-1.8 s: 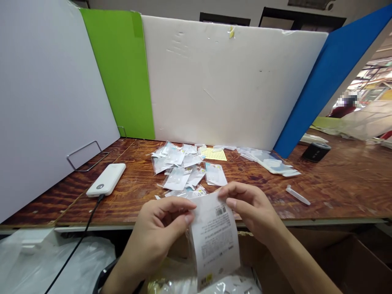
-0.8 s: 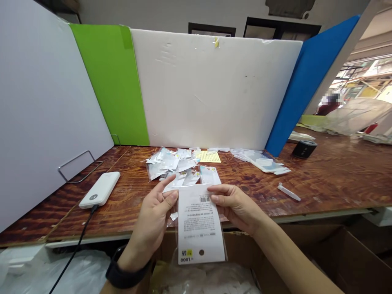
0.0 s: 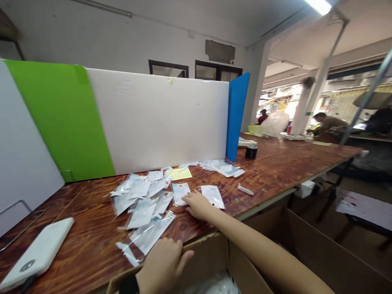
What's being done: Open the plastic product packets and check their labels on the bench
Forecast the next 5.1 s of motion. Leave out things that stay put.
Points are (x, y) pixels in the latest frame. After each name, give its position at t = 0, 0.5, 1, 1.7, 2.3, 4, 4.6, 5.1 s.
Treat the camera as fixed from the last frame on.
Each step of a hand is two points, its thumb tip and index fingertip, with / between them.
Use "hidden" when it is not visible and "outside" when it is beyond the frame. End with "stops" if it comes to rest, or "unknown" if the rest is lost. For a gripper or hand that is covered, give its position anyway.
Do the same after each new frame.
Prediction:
clear packet with white label card: (181, 194) (178, 193) (167, 230) (152, 227) (164, 212) (157, 224) (159, 235) (161, 240)
left hand: (188, 249)/(180, 256) (187, 242)/(176, 256) (164, 203)/(155, 185) (150, 198)/(148, 199) (160, 219)/(172, 204) (149, 197)/(145, 199) (153, 201)/(148, 203) (153, 205)/(152, 207)
right hand: (183, 205)/(183, 199) (184, 173)/(181, 173) (179, 190)/(179, 180) (162, 212)/(158, 209) (172, 206)/(164, 206) outside (169, 202)/(165, 204) (172, 204)/(169, 202)

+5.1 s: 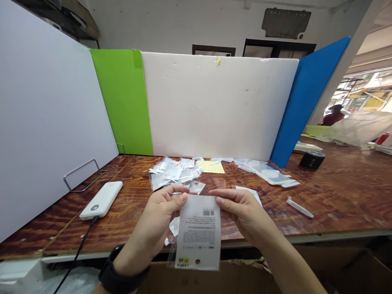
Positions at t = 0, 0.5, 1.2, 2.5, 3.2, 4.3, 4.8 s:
clear packet with white label card: (198, 232) (200, 242) (203, 259) (198, 241) (201, 231) (213, 186) (213, 179)
left hand: (192, 193)/(189, 194) (188, 210)/(192, 200) (172, 229)/(184, 226) (183, 217)/(182, 210) (186, 206)/(185, 201) (170, 191)/(169, 180) (178, 199)/(185, 194)
right hand: (213, 198)/(208, 194) (216, 206)/(210, 203) (231, 223)/(224, 221) (218, 211)/(216, 205) (209, 201)/(212, 198) (226, 182)/(221, 175) (188, 226)/(182, 216)

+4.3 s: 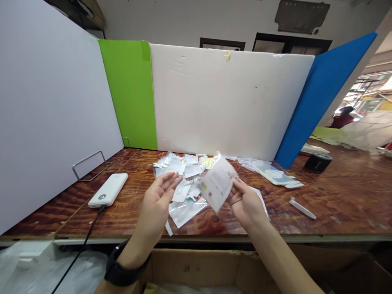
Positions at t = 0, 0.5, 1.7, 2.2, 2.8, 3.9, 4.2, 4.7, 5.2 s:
clear packet with white label card: (195, 189) (195, 189) (204, 222) (199, 222) (194, 228) (218, 229) (215, 222) (187, 221) (185, 217)
left hand: (177, 184)/(176, 173) (185, 192)/(191, 188) (203, 202)/(199, 198) (194, 195)/(197, 190) (192, 189)/(196, 188) (211, 232)/(228, 215) (208, 228)/(224, 211) (183, 183)/(180, 182) (176, 181)/(172, 180)
right hand: (231, 179)/(226, 171) (192, 219)/(186, 209) (226, 194)/(220, 192) (208, 208)/(207, 194) (203, 212)/(198, 201) (225, 223)/(218, 219) (223, 213)/(214, 214) (267, 215)/(268, 226) unknown

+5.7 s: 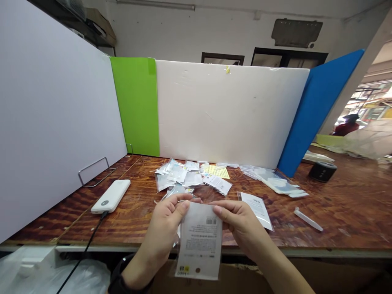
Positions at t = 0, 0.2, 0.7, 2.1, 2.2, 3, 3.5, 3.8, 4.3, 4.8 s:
clear packet with white label card: (200, 241) (201, 249) (204, 252) (205, 256) (204, 256) (209, 244) (202, 231) (199, 235) (196, 252) (193, 248)
left hand: (193, 199)/(193, 198) (196, 205)/(198, 204) (191, 214)/(196, 203) (193, 227)/(192, 223) (191, 226)/(191, 221) (191, 214)/(194, 203) (197, 203)/(194, 192) (201, 208)/(198, 206) (201, 220)/(200, 209) (198, 219)/(190, 197)
right hand: (211, 207)/(203, 209) (217, 210)/(207, 207) (222, 217)/(214, 215) (226, 230)/(220, 228) (225, 228)/(220, 225) (217, 209)/(220, 206) (216, 204)/(216, 202) (206, 214)/(210, 205) (205, 218)/(197, 214) (205, 211)/(200, 221)

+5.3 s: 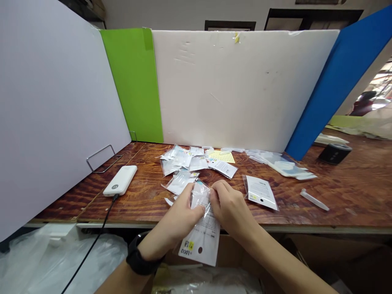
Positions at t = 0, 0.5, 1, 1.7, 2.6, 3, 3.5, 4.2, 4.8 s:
clear packet with white label card: (202, 226) (205, 227) (210, 218) (207, 216) (208, 228) (210, 228) (212, 234) (216, 235) (213, 234)
left hand: (204, 204)/(205, 188) (213, 214)/(214, 197) (214, 201)/(214, 195) (211, 197)/(213, 193) (200, 192)/(196, 199) (197, 194)/(196, 188) (190, 209)/(190, 212) (188, 209)/(193, 209) (188, 200)/(191, 204)
right hand: (214, 189)/(210, 198) (234, 172)/(228, 177) (221, 192)/(215, 189) (221, 186)/(211, 187) (220, 195)/(208, 196) (220, 197)/(209, 192) (233, 210)/(228, 213) (231, 206)/(226, 209) (234, 199)/(225, 203)

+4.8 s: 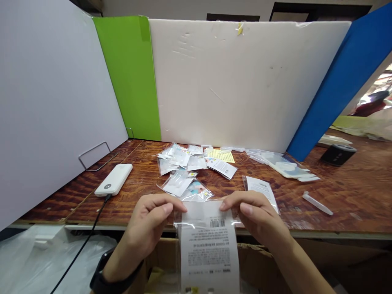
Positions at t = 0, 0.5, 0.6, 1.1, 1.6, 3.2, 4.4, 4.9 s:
clear packet with white label card: (208, 247) (205, 243) (205, 244) (209, 239) (207, 232) (242, 188) stops
clear packet with white card and colorful pieces: (196, 193) (196, 193) (196, 193) (196, 193) (196, 193) (196, 193) (203, 208) (199, 215)
left hand: (180, 207)/(185, 211) (191, 210)/(182, 206) (191, 210)/(182, 205) (193, 204)/(185, 198) (194, 203)/(186, 197) (208, 248)/(215, 249) (185, 200)/(179, 176) (189, 213)/(204, 198)
right hand: (233, 206)/(222, 210) (217, 209)/(217, 204) (215, 208)/(214, 203) (210, 200)/(211, 198) (207, 202)/(218, 197) (248, 170)/(247, 164) (209, 192)/(200, 190) (204, 198)/(195, 189)

